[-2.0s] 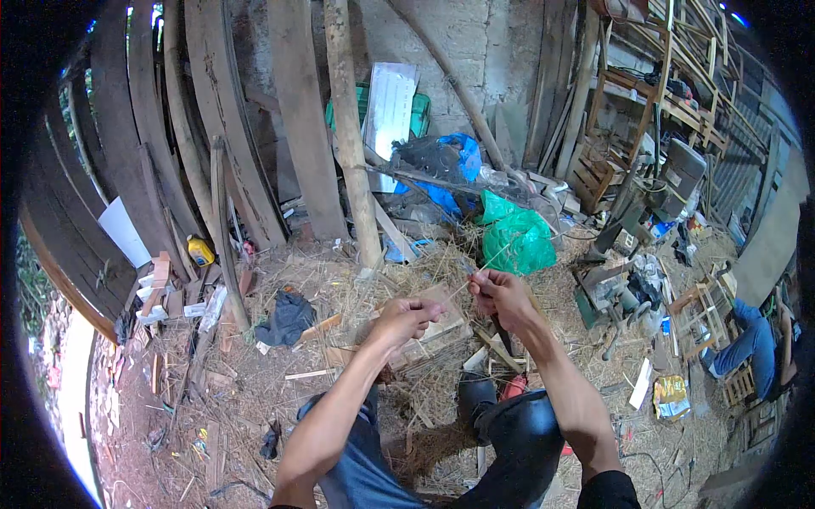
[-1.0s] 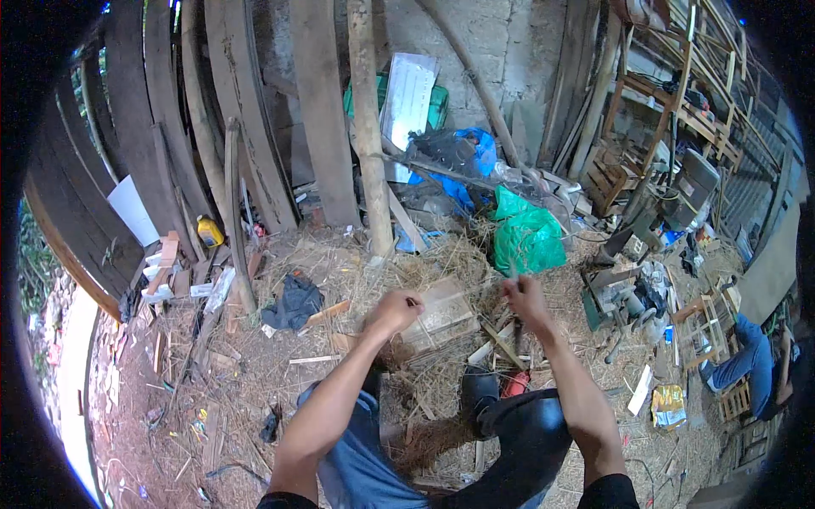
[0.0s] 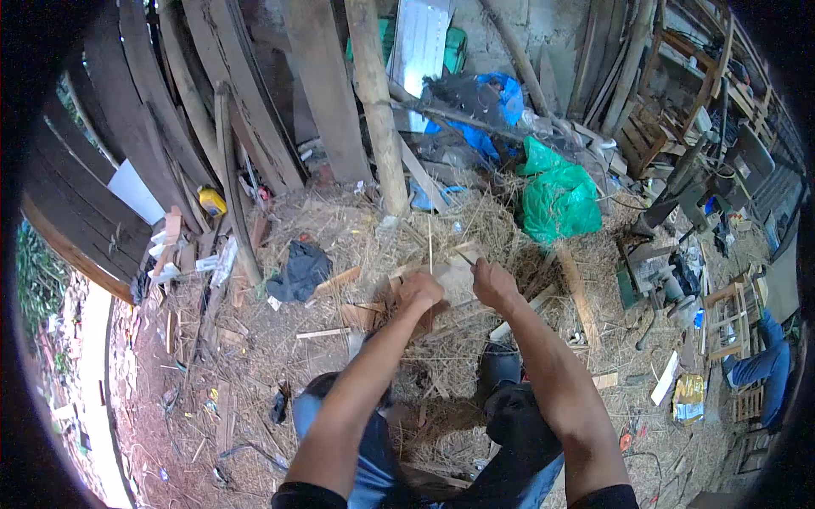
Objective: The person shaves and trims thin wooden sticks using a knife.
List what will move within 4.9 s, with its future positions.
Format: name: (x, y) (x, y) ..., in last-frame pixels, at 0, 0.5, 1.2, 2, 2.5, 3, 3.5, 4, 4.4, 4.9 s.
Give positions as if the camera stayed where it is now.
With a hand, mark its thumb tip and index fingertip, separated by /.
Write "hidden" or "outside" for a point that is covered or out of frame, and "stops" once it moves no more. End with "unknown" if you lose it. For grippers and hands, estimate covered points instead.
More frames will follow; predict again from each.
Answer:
knife with dark handle: (472, 265) (499, 224) (502, 225) (462, 265) (465, 261) (501, 201) (482, 254) (483, 263) (574, 234) (472, 266)
thin wooden stick: (430, 252) (463, 231) (462, 252) (456, 238) (478, 254) (471, 264) (474, 258) (480, 265) (462, 263) (466, 259)
left hand: (432, 284)/(427, 282) (454, 283)/(465, 273) (443, 289)/(455, 279) (436, 272)/(449, 265) (459, 288)/(472, 286) (454, 288)/(467, 282) (453, 283)/(460, 278) (457, 290)/(461, 281) (441, 296)/(446, 290) (452, 285)/(460, 278)
right hand: (475, 269)/(480, 270) (478, 214)/(469, 222) (486, 223)/(476, 233) (467, 280)/(482, 276) (481, 246)/(491, 250) (530, 222)/(533, 229) (500, 253)/(499, 251) (500, 264)/(502, 264) (580, 234)/(585, 252) (489, 260)/(492, 262)

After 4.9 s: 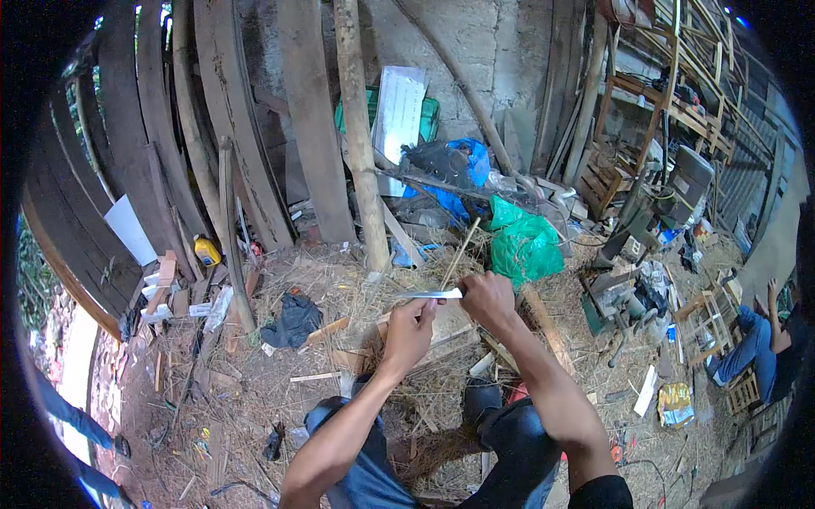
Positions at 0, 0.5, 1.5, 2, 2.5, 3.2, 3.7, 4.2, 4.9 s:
knife with dark handle: (448, 294) (513, 262) (456, 290) (504, 273) (506, 257) (508, 255) (455, 289) (466, 288) (524, 278)
thin wooden stick: (443, 284) (436, 277) (446, 285) (441, 288) (450, 302) (422, 282) (442, 284) (455, 292) (441, 285)
left hand: (434, 301)/(440, 299) (431, 298)/(438, 292) (439, 305)/(444, 290) (432, 307)/(438, 292) (444, 320)/(448, 307) (418, 299)/(422, 279) (439, 304)/(447, 293) (445, 310)/(452, 294) (432, 301)/(442, 286)
right hand: (460, 288)/(463, 291) (508, 265)/(512, 272) (463, 290)/(462, 286) (499, 271)/(501, 271) (506, 264)/(511, 270) (503, 253)/(506, 260) (466, 286)/(465, 285) (471, 287)/(475, 288) (521, 276)/(526, 279)

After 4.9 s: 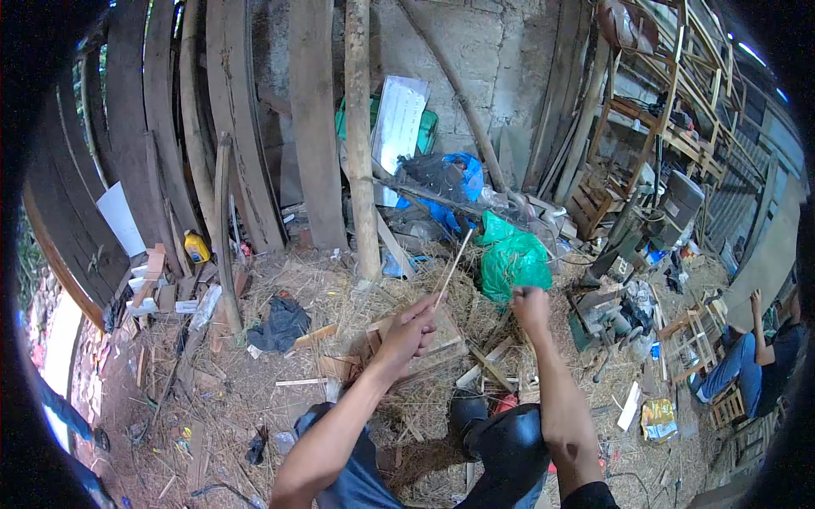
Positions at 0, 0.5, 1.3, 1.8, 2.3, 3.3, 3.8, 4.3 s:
knife with dark handle: (517, 293) (479, 274) (522, 302) (472, 290) (521, 293) (492, 287) (492, 279) (521, 278)
thin wooden stick: (441, 295) (454, 295) (455, 312) (453, 299) (438, 300) (455, 315) (450, 319) (458, 311)
left hand: (432, 311)/(441, 297) (447, 309)/(458, 295) (442, 322)/(451, 311) (443, 318)/(447, 299) (428, 316)/(432, 303) (451, 324)/(457, 308) (449, 322)/(459, 309) (451, 328)/(460, 311)
right hand: (514, 291)/(518, 294) (488, 281)/(489, 283) (522, 296)/(529, 302) (480, 294)/(481, 293) (523, 294)/(528, 304) (494, 288)/(500, 295) (507, 288)/(509, 292) (525, 280)/(524, 286)

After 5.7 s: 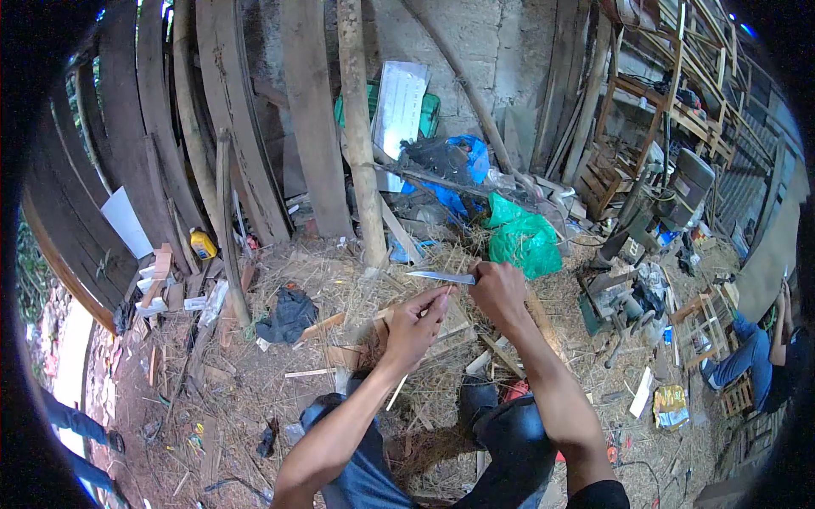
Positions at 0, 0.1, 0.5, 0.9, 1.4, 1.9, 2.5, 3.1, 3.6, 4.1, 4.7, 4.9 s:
knife with dark handle: (460, 279) (464, 271) (473, 270) (481, 263) (487, 261) (463, 265) (480, 268) (465, 284) (496, 262) (526, 277) (490, 264) (532, 286)
thin wooden stick: (419, 344) (423, 342) (418, 338) (425, 332) (422, 341) (427, 276) (450, 281) (460, 272) (462, 296) (445, 285) (468, 304) (488, 311)
left hand: (445, 300)/(453, 289) (446, 297)/(455, 289) (434, 292)/(443, 286) (441, 289)/(451, 286) (445, 300)/(450, 295) (413, 269)/(415, 260) (440, 300)/(450, 297) (447, 297)/(458, 294) (454, 307)/(464, 299) (438, 298)/(444, 284) (460, 318)/(470, 303) (467, 337)/(479, 324)
right hand: (472, 272)/(474, 278) (481, 265)/(483, 270) (476, 275)/(479, 275) (504, 265)/(504, 268) (491, 265)/(499, 270) (452, 283)/(444, 291) (479, 274)/(475, 251) (480, 281)/(477, 282) (508, 271)/(511, 276) (523, 275)/(533, 286) (500, 276)/(502, 279) (539, 289)/(547, 295)

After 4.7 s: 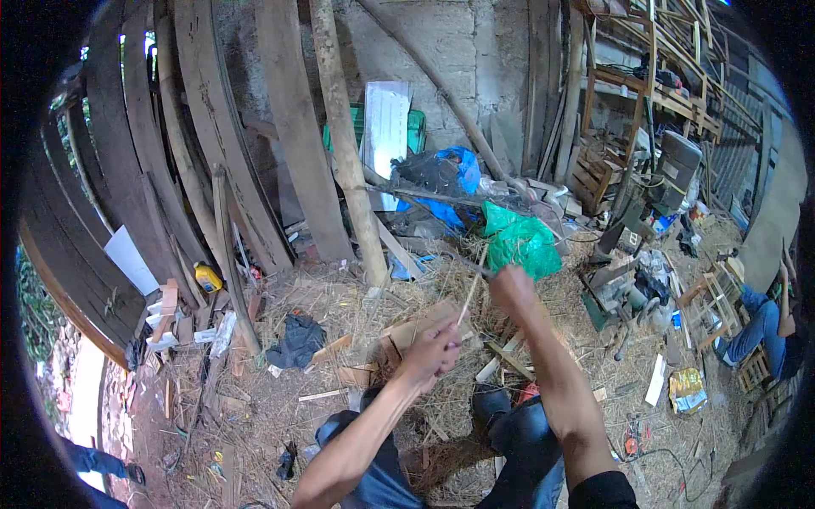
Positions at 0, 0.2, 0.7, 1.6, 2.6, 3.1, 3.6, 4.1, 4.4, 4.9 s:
knife with dark handle: (484, 272) (529, 290) (482, 277) (498, 272) (520, 281) (485, 274) (469, 288) (490, 269) (478, 286) (462, 279)
thin wooden stick: (462, 314) (482, 319) (446, 287) (453, 326) (433, 299) (440, 303) (437, 289) (440, 315) (441, 307) (442, 305)
left hand: (456, 328)/(464, 313) (463, 346)/(475, 332) (439, 309)/(448, 296) (447, 330)/(455, 321) (425, 321)/(426, 312) (433, 319)/(437, 309) (426, 310)/(432, 312) (433, 323)/(437, 324) (433, 319)/(439, 322) (437, 316)/(448, 323)
right hand: (495, 283)/(498, 286) (537, 291)/(546, 296) (483, 282)/(487, 286) (508, 280)/(513, 285) (526, 283)/(532, 289) (492, 281)/(498, 283) (473, 292)/(478, 296) (505, 279)/(510, 285) (486, 291)/(495, 297) (480, 284)/(486, 289)

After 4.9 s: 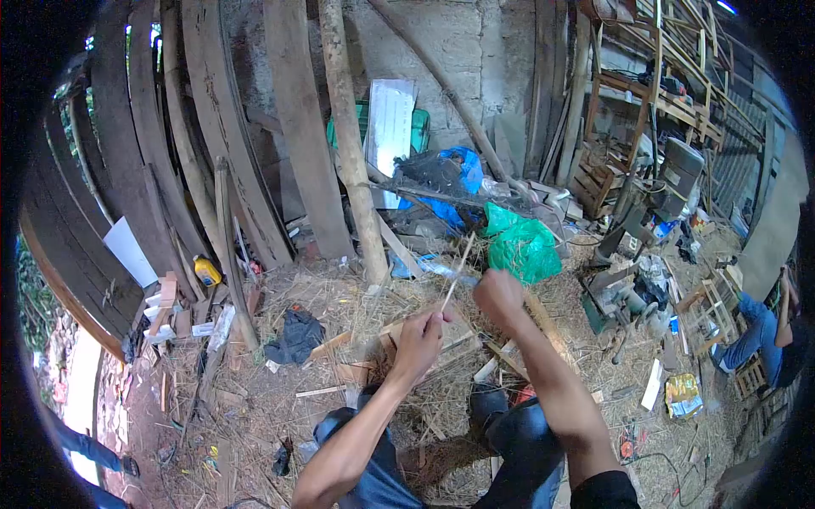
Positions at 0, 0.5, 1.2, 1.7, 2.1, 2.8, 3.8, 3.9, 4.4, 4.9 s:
knife with dark handle: (465, 279) (452, 302) (487, 282) (495, 271) (451, 310) (499, 261) (465, 299) (448, 310) (468, 293) (522, 285)
thin wooden stick: (446, 303) (448, 299) (450, 308) (448, 321) (447, 304) (451, 311) (434, 316) (441, 318) (433, 313) (437, 323)
left hand: (440, 314)/(451, 322) (438, 313)/(448, 322) (440, 320)/(451, 330) (439, 332)/(446, 346) (434, 323)/(440, 335) (436, 328)/(439, 333) (433, 319)/(435, 319) (437, 324)/(438, 324) (434, 314)/(434, 310) (437, 332)/(437, 326)
right hand: (483, 284)/(488, 289) (462, 306)/(473, 311) (492, 287)/(503, 293) (507, 279)/(514, 282) (469, 305)/(478, 306) (476, 268)/(475, 273) (478, 304)/(484, 307) (465, 309)/(471, 309) (477, 294)/(479, 296) (523, 291)/(524, 293)

